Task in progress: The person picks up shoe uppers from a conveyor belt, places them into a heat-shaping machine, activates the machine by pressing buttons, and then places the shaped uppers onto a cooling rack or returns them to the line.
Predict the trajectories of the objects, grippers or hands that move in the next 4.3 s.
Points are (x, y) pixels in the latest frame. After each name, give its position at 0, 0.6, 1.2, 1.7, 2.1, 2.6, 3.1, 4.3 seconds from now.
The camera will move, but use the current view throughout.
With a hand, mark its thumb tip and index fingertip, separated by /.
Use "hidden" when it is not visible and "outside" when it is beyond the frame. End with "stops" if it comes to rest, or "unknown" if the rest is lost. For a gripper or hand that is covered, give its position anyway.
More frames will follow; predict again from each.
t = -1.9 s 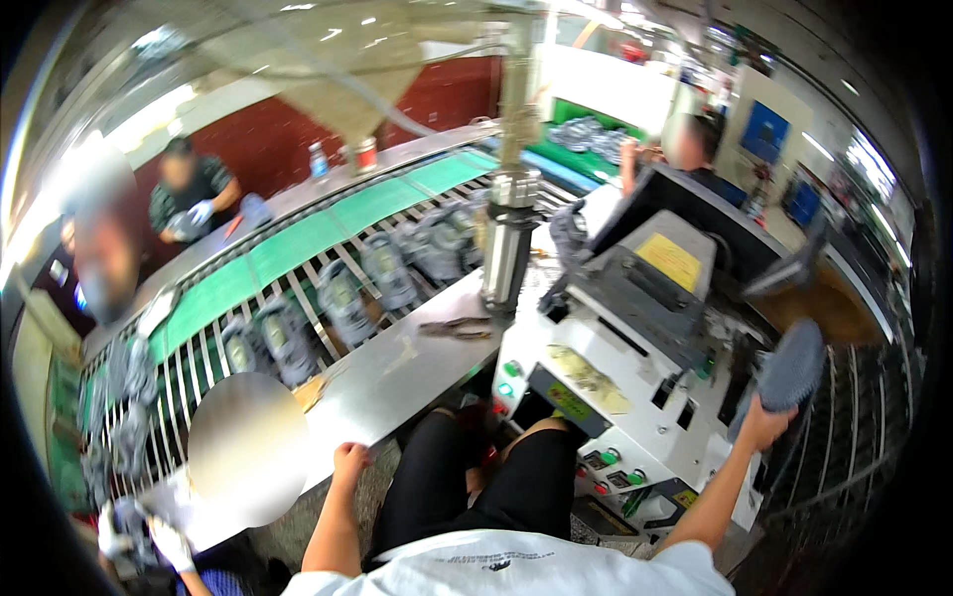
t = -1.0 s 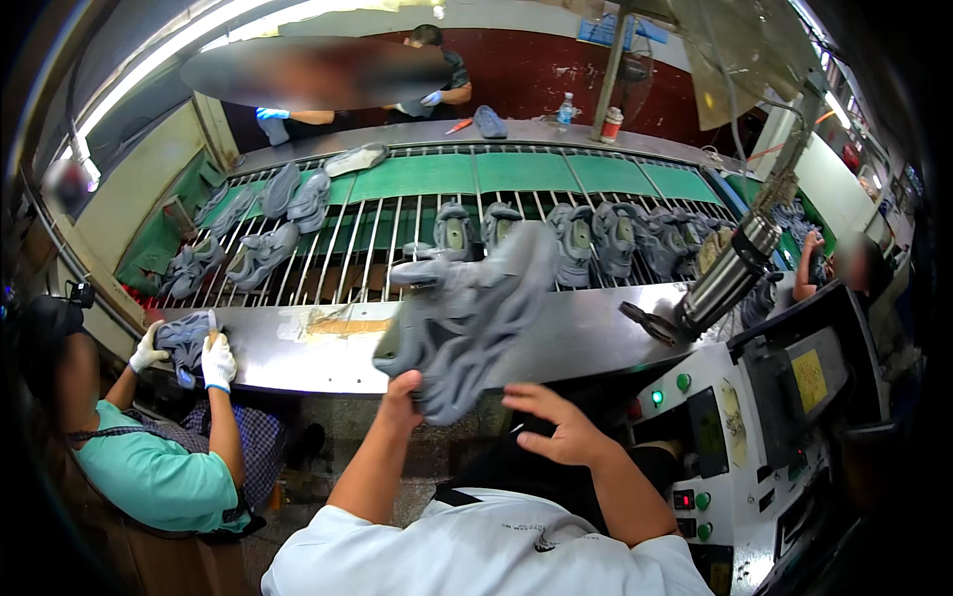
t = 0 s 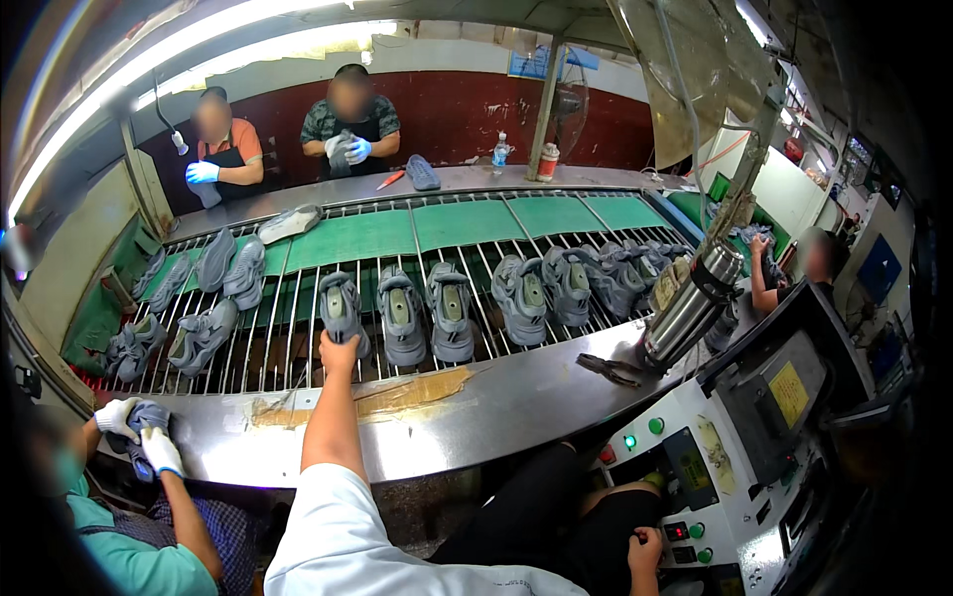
gray sneaker: (343, 313) (366, 318) stops
gray sneaker: (216, 259) (216, 259) (216, 259) (216, 259) (216, 259) (219, 250) (220, 267) (468, 447)
left hand: (354, 338)/(327, 332) (377, 431)/(369, 433) (375, 425)/(368, 432) (391, 458)/(383, 466) (377, 441)/(373, 446) (215, 262)/(196, 257) (211, 271)/(199, 276) (423, 491)/(428, 465)
right hand: (635, 538)/(637, 533) (621, 510)/(622, 509) (546, 441)/(548, 427) (538, 415)/(544, 393) (422, 425)/(421, 403) (392, 432)/(387, 422) (381, 435)/(375, 423) (474, 476)/(462, 460)

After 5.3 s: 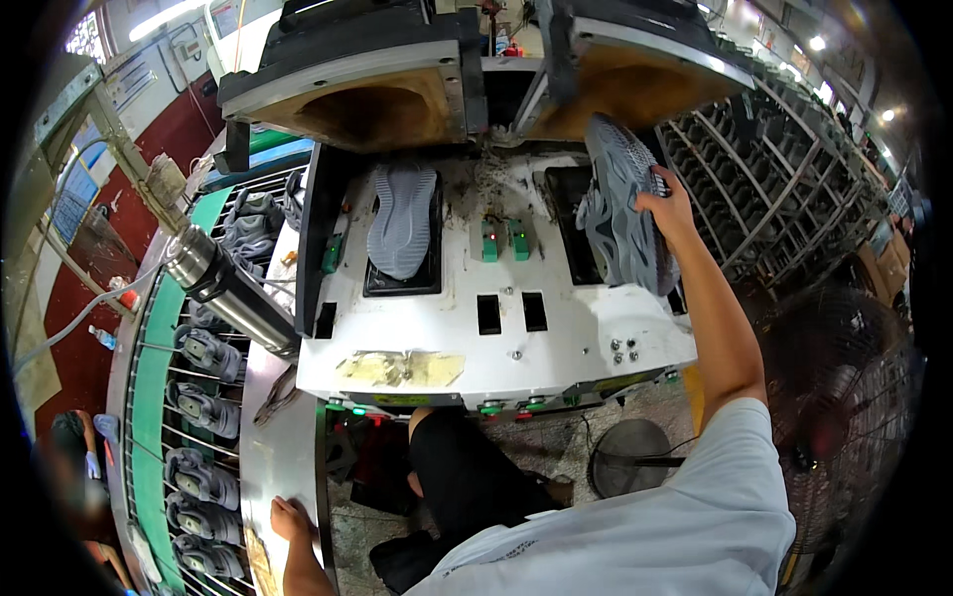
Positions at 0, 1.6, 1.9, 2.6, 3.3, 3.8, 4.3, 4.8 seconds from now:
gray sneaker: (625, 209) (609, 225) stops
gray sneaker: (401, 221) (401, 221) (411, 219) (446, 188) outside outside outside outside
gray sneaker: hidden (221, 590) (221, 590) (221, 590) (221, 590) (221, 590) (227, 582) (263, 538)
left hand: (274, 496)/(283, 503) (422, 451)/(427, 450) (302, 541)/(312, 545) (312, 559)/(320, 565) outside outside outside outside
right hand: (642, 208)/(654, 176) (571, 429)/(576, 428) (426, 272)/(434, 240) (431, 226)/(475, 197) outside (237, 590)/(233, 564) (209, 567)/(214, 557) (276, 500)/(266, 505)

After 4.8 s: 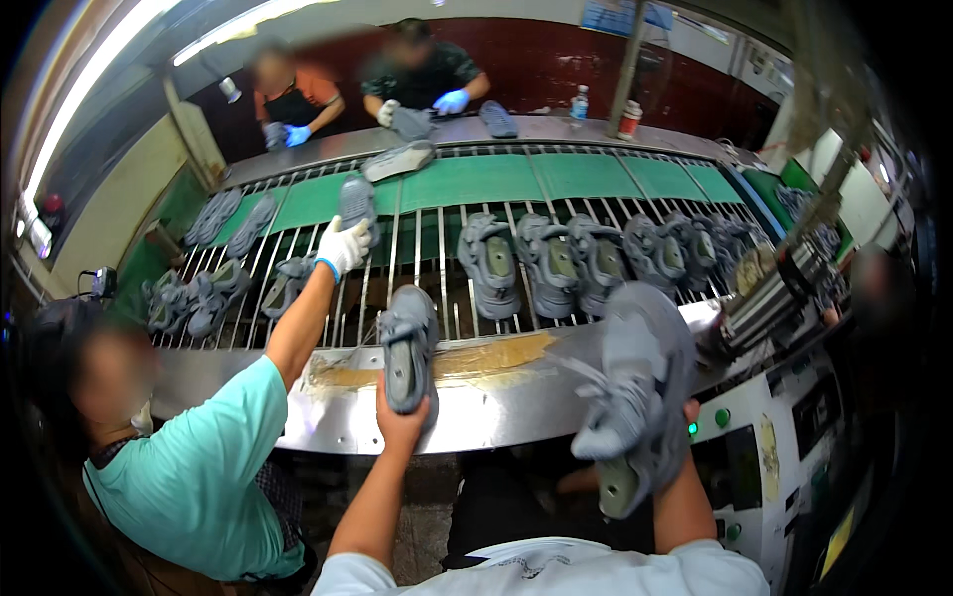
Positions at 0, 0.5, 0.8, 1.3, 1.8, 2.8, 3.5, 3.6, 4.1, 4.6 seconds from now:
gray sneaker: (408, 349) (477, 278) (500, 280) stops
gray sneaker: (637, 395) (783, 491) (831, 431) (824, 403) (834, 395) hidden hidden hidden hidden hidden
left hand: (426, 399)/(385, 371) (456, 296)/(427, 279) (473, 365)/(465, 346) (473, 399)/(468, 381) (657, 413)/(649, 395) (570, 372)/(567, 373) (566, 376)/(563, 377) (565, 376)/(561, 377) (561, 374)/(557, 375) (551, 370)/(546, 368)
right hand: (679, 400)/(647, 382) (792, 513)/(807, 499) (846, 432)/(851, 439) (831, 386)/(844, 398) (794, 454)/(808, 448) (769, 515)/(775, 512) (767, 520)/(775, 514) stops

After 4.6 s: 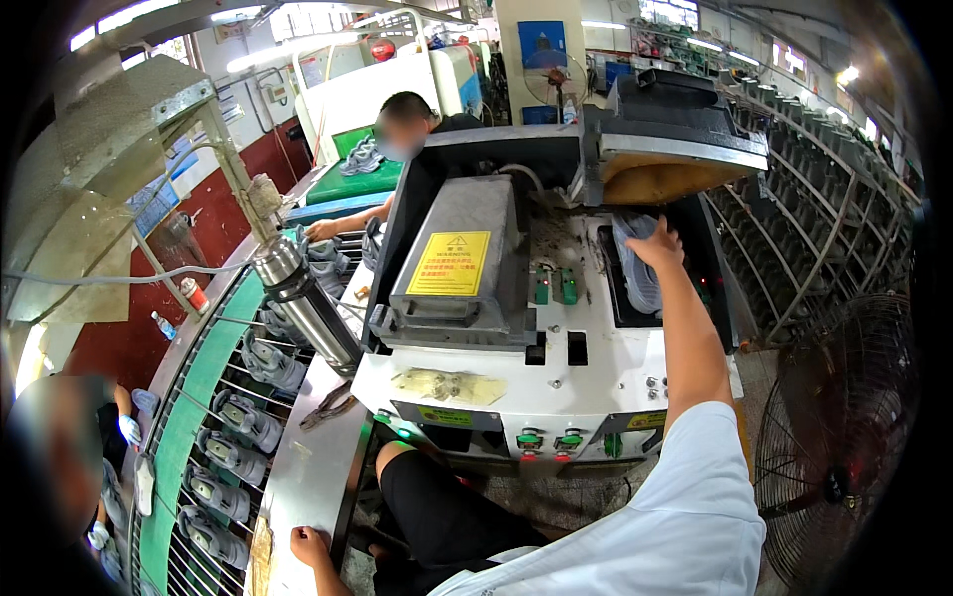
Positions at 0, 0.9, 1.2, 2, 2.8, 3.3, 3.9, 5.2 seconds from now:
gray sneaker: (640, 264) (490, 388) outside (213, 573) (196, 554) (202, 547) stops
gray sneaker: hidden hidden (180, 589) (180, 589) (180, 589) (186, 592) outside (658, 326)
left hand: (304, 530)/(303, 531) (384, 535)/(354, 501) outside (242, 578)/(225, 591) (226, 568)/(205, 566) (196, 578)/(188, 578) outside (346, 497)/(349, 498)
right hand: (633, 243)/(660, 219) (517, 441)/(493, 420) outside (399, 444)/(383, 468) (406, 440)/(387, 466) (418, 438)/(399, 465) (393, 467)/(380, 482) (683, 337)/(695, 294)

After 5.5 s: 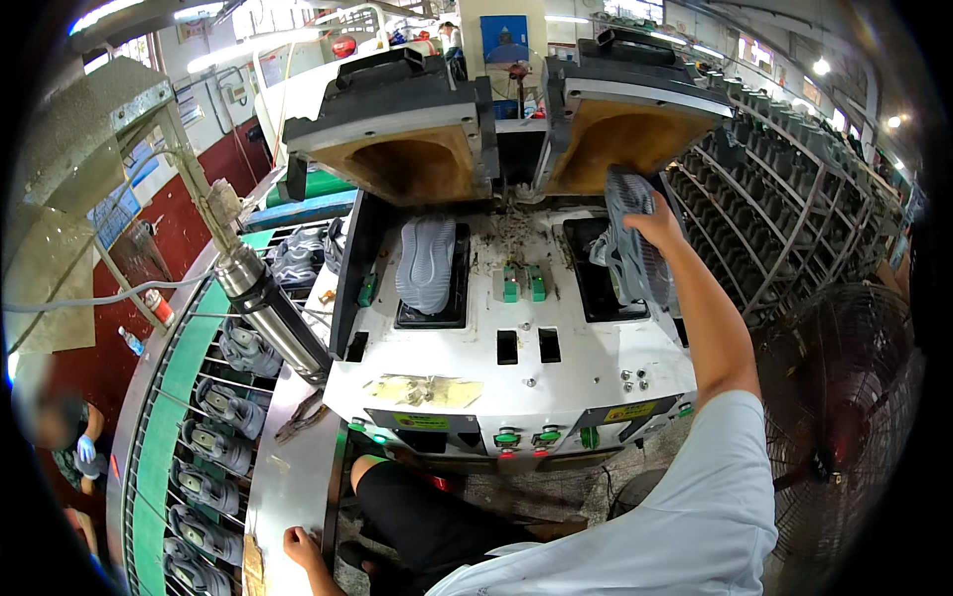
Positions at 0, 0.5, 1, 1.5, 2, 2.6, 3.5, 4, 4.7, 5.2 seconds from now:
gray sneaker: (426, 264) (426, 264) (426, 264) (426, 264) (437, 248) (464, 240) outside outside (187, 595) outside
gray sneaker: (634, 241) (604, 256) stops
left hand: (297, 529)/(300, 531) (298, 531)/(300, 534) (499, 477)/(499, 472) (453, 470)/(455, 469) outside outside outside outside (216, 595)/outside outside
right hand: (628, 224)/(653, 191) (589, 248)/(612, 218) (699, 399)/(698, 398) (601, 479)/(603, 471) (402, 270)/(415, 234) (441, 277)/(477, 247) (347, 526)/(357, 524) (378, 485)/(390, 497) (331, 543)/(336, 542) (147, 569)/(148, 562)

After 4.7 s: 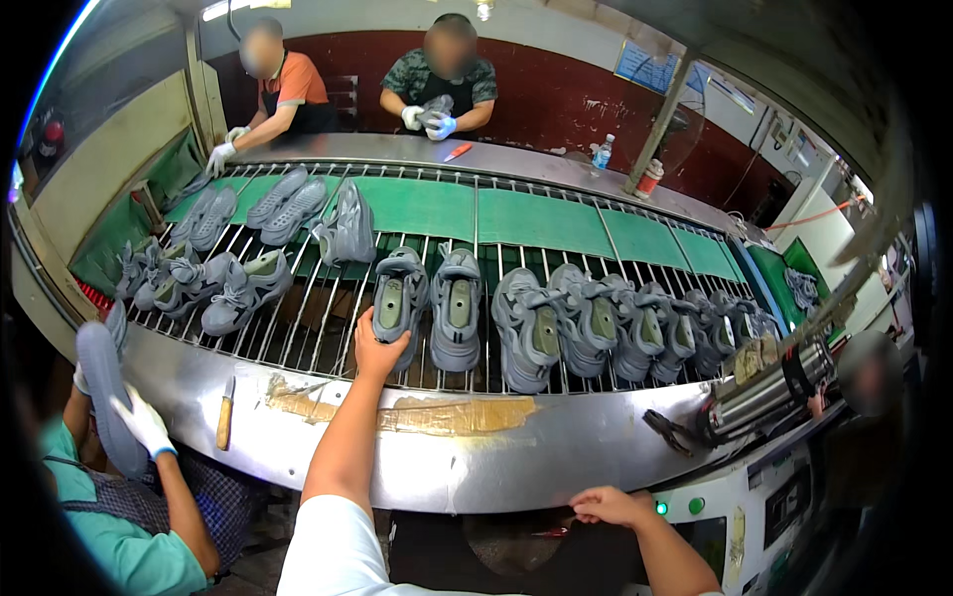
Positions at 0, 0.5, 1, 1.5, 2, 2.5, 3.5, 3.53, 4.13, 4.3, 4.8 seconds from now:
gray sneaker: (398, 302) (388, 293) (389, 296) (375, 296) (447, 319) (515, 348) stops
gray sneaker: (345, 225) (345, 225) (341, 231) (402, 209) (709, 541) (823, 513) (841, 513) (841, 513) (841, 513) hidden hidden
left hand: (405, 335)/(372, 309) (415, 352)/(379, 317) (410, 351)/(385, 318) (412, 355)/(378, 318) (414, 337)/(386, 315) (518, 459)/(514, 464) (610, 477)/(602, 467) (627, 480)/(617, 470) (535, 455)/(533, 455) (490, 457)/(488, 456) (518, 474)/(512, 471)
right hand: (577, 506)/(573, 506) (391, 222)/(397, 219) (360, 215)/(362, 229) (458, 202)/(449, 211) (712, 549)/(699, 523) (829, 508)/(834, 512) (762, 579)/(778, 571) (761, 588)/(777, 580) unknown

